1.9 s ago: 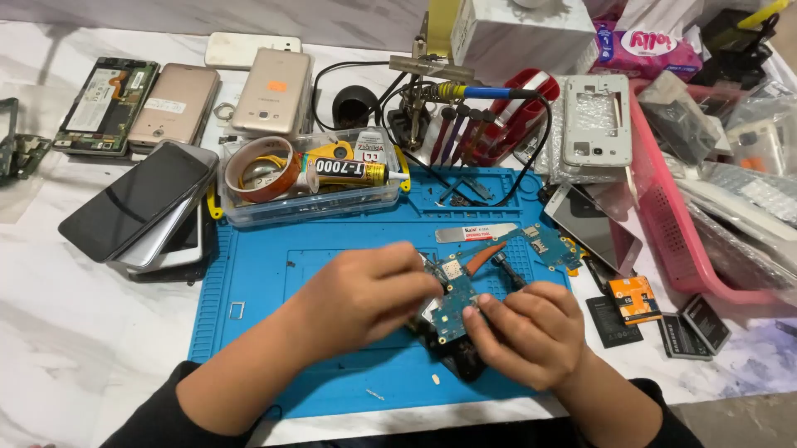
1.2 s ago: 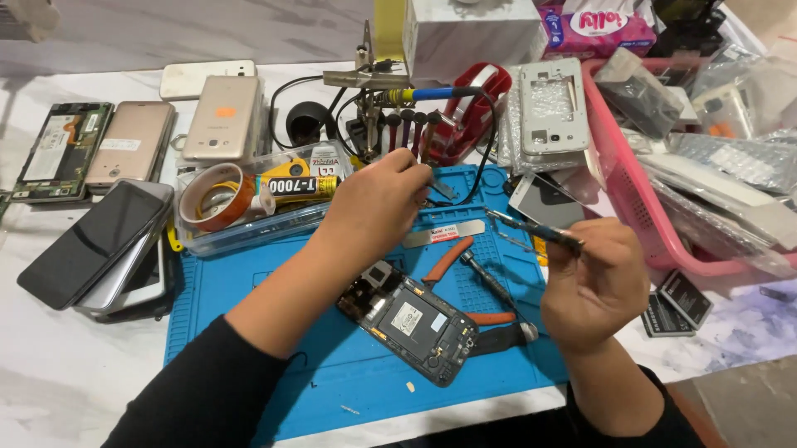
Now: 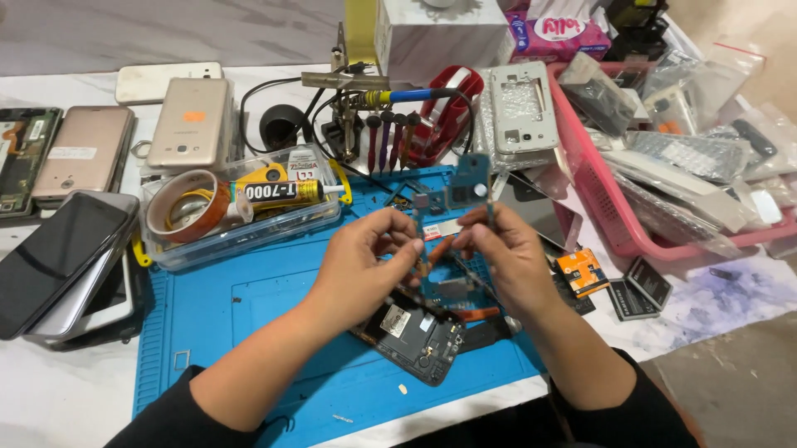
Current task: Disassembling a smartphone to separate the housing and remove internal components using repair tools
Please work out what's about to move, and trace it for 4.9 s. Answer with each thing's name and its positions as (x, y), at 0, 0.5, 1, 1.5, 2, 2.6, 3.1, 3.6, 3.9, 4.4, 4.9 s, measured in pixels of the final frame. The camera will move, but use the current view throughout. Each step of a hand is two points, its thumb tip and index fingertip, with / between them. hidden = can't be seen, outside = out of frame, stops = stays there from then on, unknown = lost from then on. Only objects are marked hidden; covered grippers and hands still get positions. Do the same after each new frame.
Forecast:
blue phone circuit board: (451, 218) (425, 258) outside outside outside outside stops
opened phone body with cracked screen: (408, 333) (408, 333) (408, 333) (408, 333) (408, 333) (388, 327) (389, 324) (392, 322) (391, 322) (401, 342) (398, 314)
left hand: (420, 245)/(422, 241) (408, 265)/(417, 232) outside outside outside (317, 277)/(326, 268) (324, 289)/(330, 278) (339, 306)/(335, 263) (337, 301)/(334, 272) (352, 317)/(347, 303) (342, 299)/(353, 270)
right hand: (476, 227)/(464, 223) (463, 265)/(456, 254) (441, 269)/(437, 272) (448, 270)/(442, 270) (432, 279)/(431, 286) (421, 300)/(413, 285) (417, 306)/(406, 287) (418, 298)/(407, 284) (418, 294)/(406, 284) (412, 311)/(388, 311) (417, 320)/(405, 292)

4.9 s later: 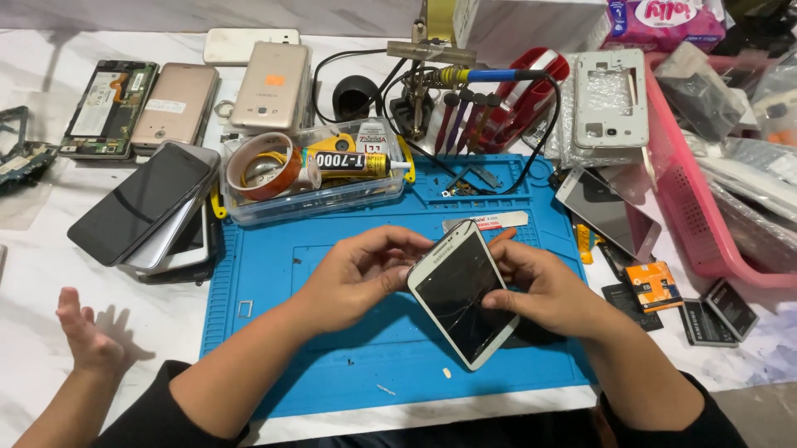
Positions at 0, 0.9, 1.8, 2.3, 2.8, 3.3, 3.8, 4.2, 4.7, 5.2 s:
opened phone body with cracked screen: (463, 294) (392, 293) (389, 296) (389, 297) (388, 294) (389, 296) (391, 297) (395, 299) (399, 315) (437, 255)
left hand: (412, 269)/(426, 241) (392, 237)/(399, 226) (398, 244)/(413, 234) (401, 248)/(411, 236) (395, 239)/(408, 235) (397, 242)/(408, 234) (400, 241)/(405, 231) (400, 238)/(414, 234) (407, 273)/(423, 264) (345, 201)/(410, 214)
right hand: (481, 303)/(471, 273) (433, 353)/(424, 331) (410, 361)/(412, 337) (410, 362)/(416, 339) (413, 369)/(414, 333) (417, 374)/(417, 332) (428, 359)/(431, 302) (438, 309)/(436, 284) (440, 319)/(455, 313) (471, 273)/(483, 287)

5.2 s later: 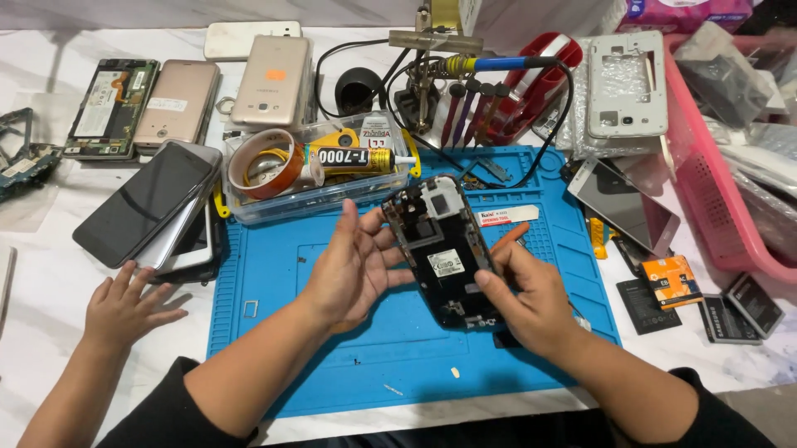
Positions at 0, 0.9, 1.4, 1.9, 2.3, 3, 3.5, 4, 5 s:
opened phone body with cracked screen: (443, 254) (441, 256) (447, 256) (447, 257) (448, 258) (451, 269) (455, 293) stops
left hand: (346, 202)/(414, 213) (425, 269)/(421, 220) (430, 271)/(428, 228) (428, 271)/(427, 233) (422, 277)/(427, 240) (426, 285)/(435, 250) (433, 291)/(449, 252) (436, 281)/(449, 264) (425, 275)/(450, 271)
right hand: (478, 273)/(491, 287) (497, 249)/(476, 268) (505, 246)/(483, 264) (503, 245)/(483, 264) (506, 241)/(487, 264) (502, 239)/(485, 260) (498, 250)/(479, 261) (494, 252)/(480, 266) (497, 252)/(484, 269)

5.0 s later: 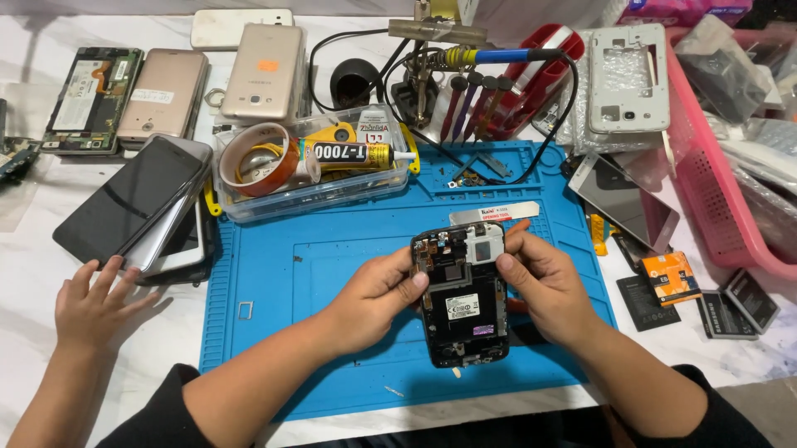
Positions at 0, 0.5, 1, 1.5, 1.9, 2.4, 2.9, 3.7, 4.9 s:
left hand: (428, 274)/(454, 270) (428, 278)/(455, 270) (436, 284)/(457, 275) (435, 275)/(440, 251) (423, 268)/(448, 252) (422, 274)/(445, 255) (421, 274)/(440, 255) (419, 273)/(439, 254) (418, 287)/(446, 235)
right hand: (501, 250)/(488, 268) (501, 249)/(486, 264) (501, 250)/(488, 266) (508, 250)/(494, 266) (508, 248)/(498, 264) (508, 245)/(497, 266) (508, 246)/(495, 264) (507, 248)/(484, 254) (505, 255)/(470, 245)

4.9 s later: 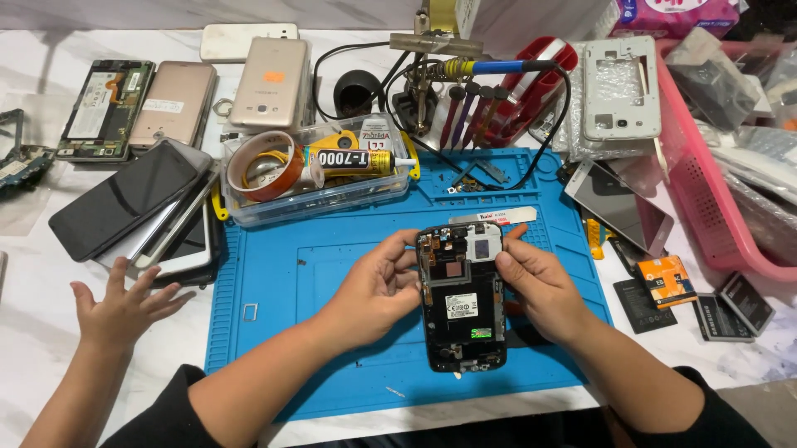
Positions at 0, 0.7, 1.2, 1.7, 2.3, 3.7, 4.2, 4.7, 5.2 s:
opened phone body with cracked screen: (462, 297) (463, 300) (463, 301) (464, 302) (472, 283) (470, 312) (467, 318) (513, 339) (541, 325)
left hand: (418, 288)/(445, 237) (421, 291)/(445, 236) (422, 292)/(447, 234) (421, 291)/(445, 235) (444, 306)/(464, 264) (426, 264)/(424, 250) (419, 258)/(418, 259) (455, 402)/(441, 415) (446, 359)/(437, 379)
right hand: (502, 257)/(468, 247) (501, 259)/(469, 241) (502, 259)/(469, 241) (501, 260)/(468, 243) (517, 238)/(483, 221) (495, 262)/(479, 286) (488, 270)/(470, 295) (527, 384)/(540, 375) (519, 381)/(539, 377)

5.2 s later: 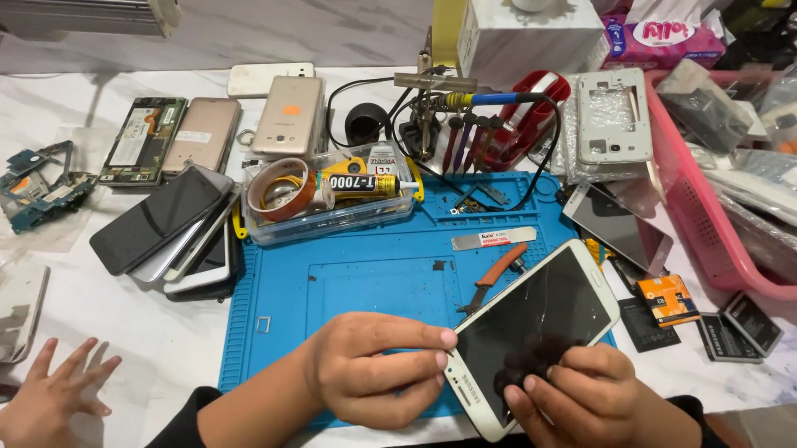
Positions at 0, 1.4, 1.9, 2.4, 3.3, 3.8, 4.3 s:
opened phone body with cracked screen: (529, 336) (473, 346) (436, 368) (431, 373) (422, 371) stops
black precision screwdriver: (519, 268) (519, 268) (540, 287) (543, 271) (411, 294) (409, 294) (398, 298)
left hand: (437, 363)/(430, 382) (432, 314)/(426, 299) (416, 300)/(416, 302) (411, 299)/(400, 306) (403, 298)/(403, 299) (393, 297)/(395, 298) (393, 298)/(397, 297)
right hand: (513, 392)/(532, 389) (496, 329)/(497, 317) (536, 291)/(534, 277) (544, 283)/(550, 274) (413, 308)/(414, 276) (406, 306)/(403, 272) (404, 300)/(389, 286)

